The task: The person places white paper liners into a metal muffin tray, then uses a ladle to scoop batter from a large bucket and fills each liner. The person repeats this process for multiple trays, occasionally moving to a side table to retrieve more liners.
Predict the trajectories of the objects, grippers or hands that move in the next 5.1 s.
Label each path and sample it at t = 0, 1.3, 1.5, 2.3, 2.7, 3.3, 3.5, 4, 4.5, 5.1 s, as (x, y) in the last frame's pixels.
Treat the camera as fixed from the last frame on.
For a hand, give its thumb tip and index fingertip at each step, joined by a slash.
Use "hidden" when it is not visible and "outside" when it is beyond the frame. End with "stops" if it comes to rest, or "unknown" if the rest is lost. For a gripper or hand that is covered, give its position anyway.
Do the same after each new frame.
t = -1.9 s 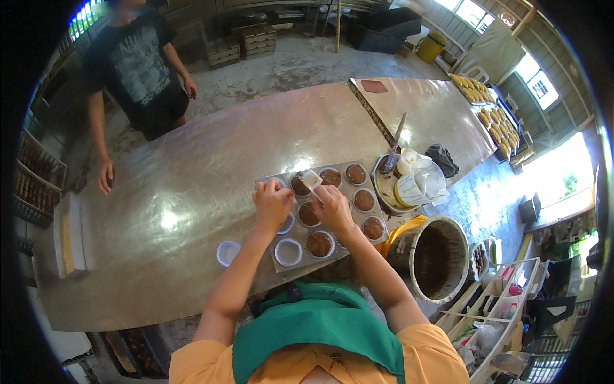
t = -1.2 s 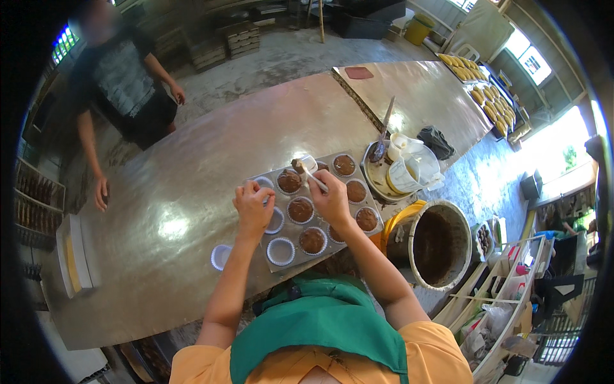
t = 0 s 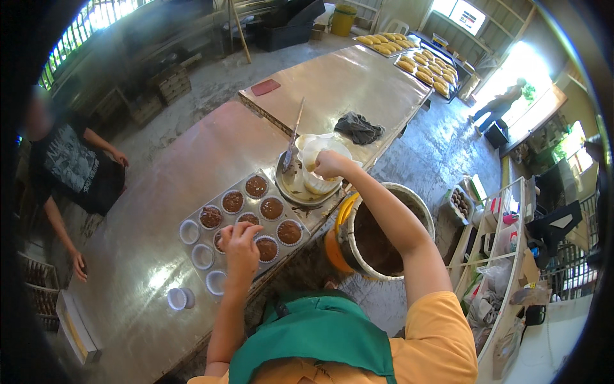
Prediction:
white plastic batter scoop: hidden (351, 252) (356, 267) (370, 247) (322, 197) (186, 223) (184, 223) (191, 220) (184, 211) (393, 202)
left hand: (251, 239)/(260, 229) (344, 251)/(345, 252) (344, 251)/(344, 252) (341, 251)/(340, 249) (284, 260)/(283, 254) (185, 238)/(184, 238) (187, 236)/(185, 236) (187, 236)/(187, 237) (174, 240)/(175, 238) (270, 242)/(272, 237)
right hand: (319, 171)/(322, 171) (355, 256)/(354, 256) (365, 258)/(365, 262) (386, 242)/(383, 245) (351, 194)/(351, 200) (199, 225)/(198, 221) (200, 226)/(198, 224) (206, 220)/(206, 218) (205, 211)/(213, 215) (395, 219)/(392, 225)

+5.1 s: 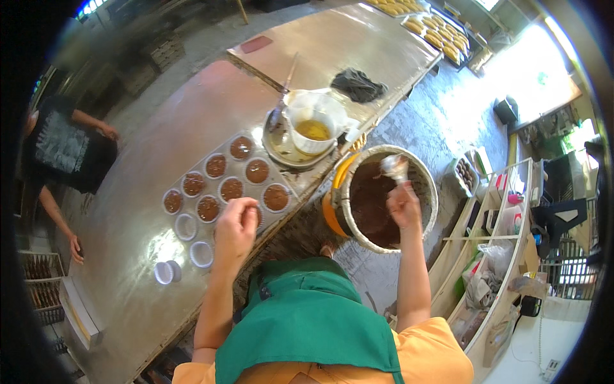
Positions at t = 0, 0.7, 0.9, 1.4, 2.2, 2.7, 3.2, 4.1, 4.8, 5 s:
white plastic batter scoop: (394, 167) (352, 219) (353, 238) (351, 226) (232, 185) (179, 221) (182, 225) (258, 161) (351, 201) (353, 224)
left hand: (252, 211)/(254, 204) (338, 219)/(338, 221) (339, 218)/(338, 219) (338, 218)/(337, 219) (227, 234)/(228, 230) (186, 231)/(184, 232) (188, 231)/(188, 233) (195, 227)/(189, 217) (339, 218)/(341, 222) (339, 218)/(341, 223)
right hand: (395, 186)/(392, 193) (357, 226)/(355, 224) (362, 228)/(360, 232) (363, 223)/(361, 228) (264, 174)/(259, 178) (192, 225)/(196, 222) (201, 232)/(197, 230) (297, 176)/(303, 189) (356, 208)/(355, 208) (355, 225)/(354, 226)

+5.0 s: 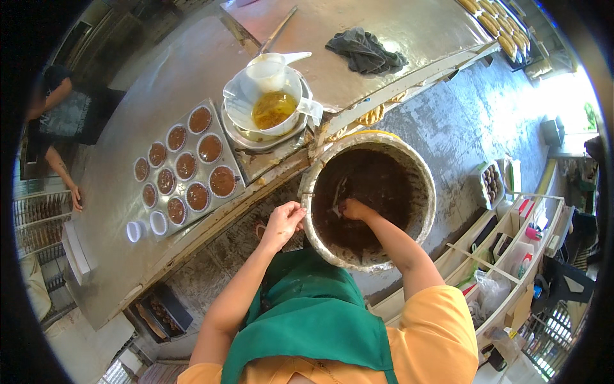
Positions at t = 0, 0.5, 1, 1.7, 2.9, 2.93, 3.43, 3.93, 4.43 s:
white plastic batter scoop: (339, 209) (332, 210) (330, 220) (143, 202) (152, 221) (151, 221) (160, 209) (176, 199) (378, 196)
metal muffin tray with batter-filled liners: (182, 170) (182, 170) (182, 170) (182, 170) (182, 170) (182, 170) (187, 171) (189, 168) (172, 144)
left hand: (304, 210)/(306, 215) (303, 209)/(301, 210) (298, 206)/(299, 208) (159, 220)/(161, 217) (167, 222)/(169, 222) (167, 222)/(169, 222) (154, 200)/(160, 192) (161, 192)/(163, 182) (144, 176)/(143, 168)
right hand: (341, 211)/(341, 211) (335, 215)/(335, 217) (354, 215)/(352, 220) (158, 196)/(160, 197) (168, 235)/(163, 232) (166, 235)/(162, 231) (177, 211)/(180, 216) (200, 207)/(198, 214) (392, 221)/(387, 228)

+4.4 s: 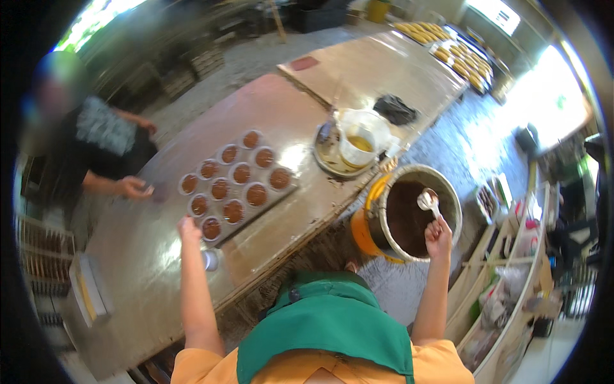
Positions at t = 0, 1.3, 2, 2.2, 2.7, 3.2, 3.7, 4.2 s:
metal muffin tray with batter-filled liners: (233, 184) (123, 203) stops
brown cardboard tube: hidden hidden hidden hidden hidden (499, 346) (507, 331) (498, 364)
left hand: (192, 216)/(191, 209) (316, 215)/(322, 203) (447, 360)/(455, 361) (458, 376)/(465, 376) (506, 332)/(510, 329) (504, 350)/(506, 350) (513, 333)/(516, 331) (500, 365)/(501, 366)
right hand: (441, 215)/(439, 220) (362, 129)/(368, 139) outside outside outside (493, 373)/(493, 373) (511, 358)/(515, 355) (503, 372)/(509, 369)

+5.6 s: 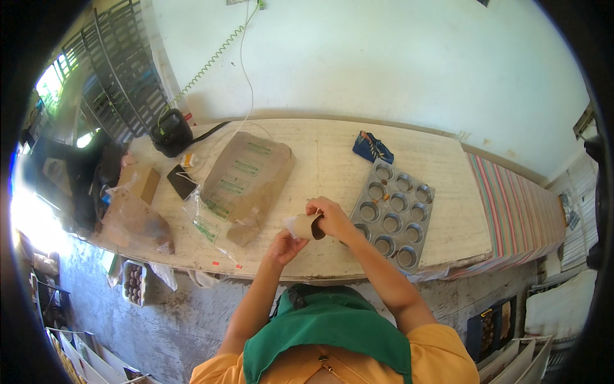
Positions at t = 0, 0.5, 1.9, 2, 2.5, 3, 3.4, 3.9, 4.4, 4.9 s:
empty metal muffin tray: (393, 214) (393, 214) (395, 214) (401, 213) outside outside stops
tall stack of white paper liners: (292, 227) (277, 217) (336, 210) (339, 250) outside outside outside outside outside outside
brown cardboard tube: (309, 227) (307, 199) (285, 196) (285, 196) hidden hidden hidden hidden hidden hidden
left hand: (292, 226)/(298, 217) (277, 213)/(283, 204) (347, 204)/(346, 205) (349, 208)/(352, 210) outside outside outside outside unknown
right hand: (314, 216)/(312, 213) (313, 193)/(308, 187) (424, 226)/(421, 221) (434, 223)/(429, 213) (372, 375)/(350, 365) outside outside outside unknown

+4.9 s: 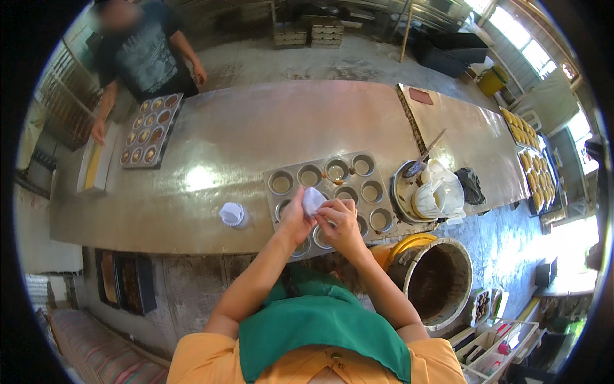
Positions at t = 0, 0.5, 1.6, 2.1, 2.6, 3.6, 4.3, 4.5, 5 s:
short stack of white paper liners: (313, 201) (262, 217) (269, 206) (265, 195) (250, 190) (284, 183) (278, 179) (286, 180) (308, 184)
single white paper liner: hidden hidden hidden (271, 181) (282, 171) hidden hidden hidden (280, 182)
single white paper liner: hidden hidden hidden hidden hidden (295, 171) (308, 174) stops
left hand: (298, 187)/(313, 190) (244, 208)/(257, 202) (254, 197)/(264, 190) (251, 182)/(262, 177) (238, 179)/(244, 176) (273, 169)/(279, 168) (267, 165)/(271, 164) (273, 166)/(281, 165) (299, 171)/(307, 168)
right hand: (319, 217)/(318, 212) (302, 252)/(297, 244) (274, 213)/(275, 208) (274, 189)/(276, 185) (283, 184)/(283, 180) (304, 170)/(302, 167) (306, 191)/(306, 183) (307, 183)/(307, 174) (311, 187)/(311, 184)

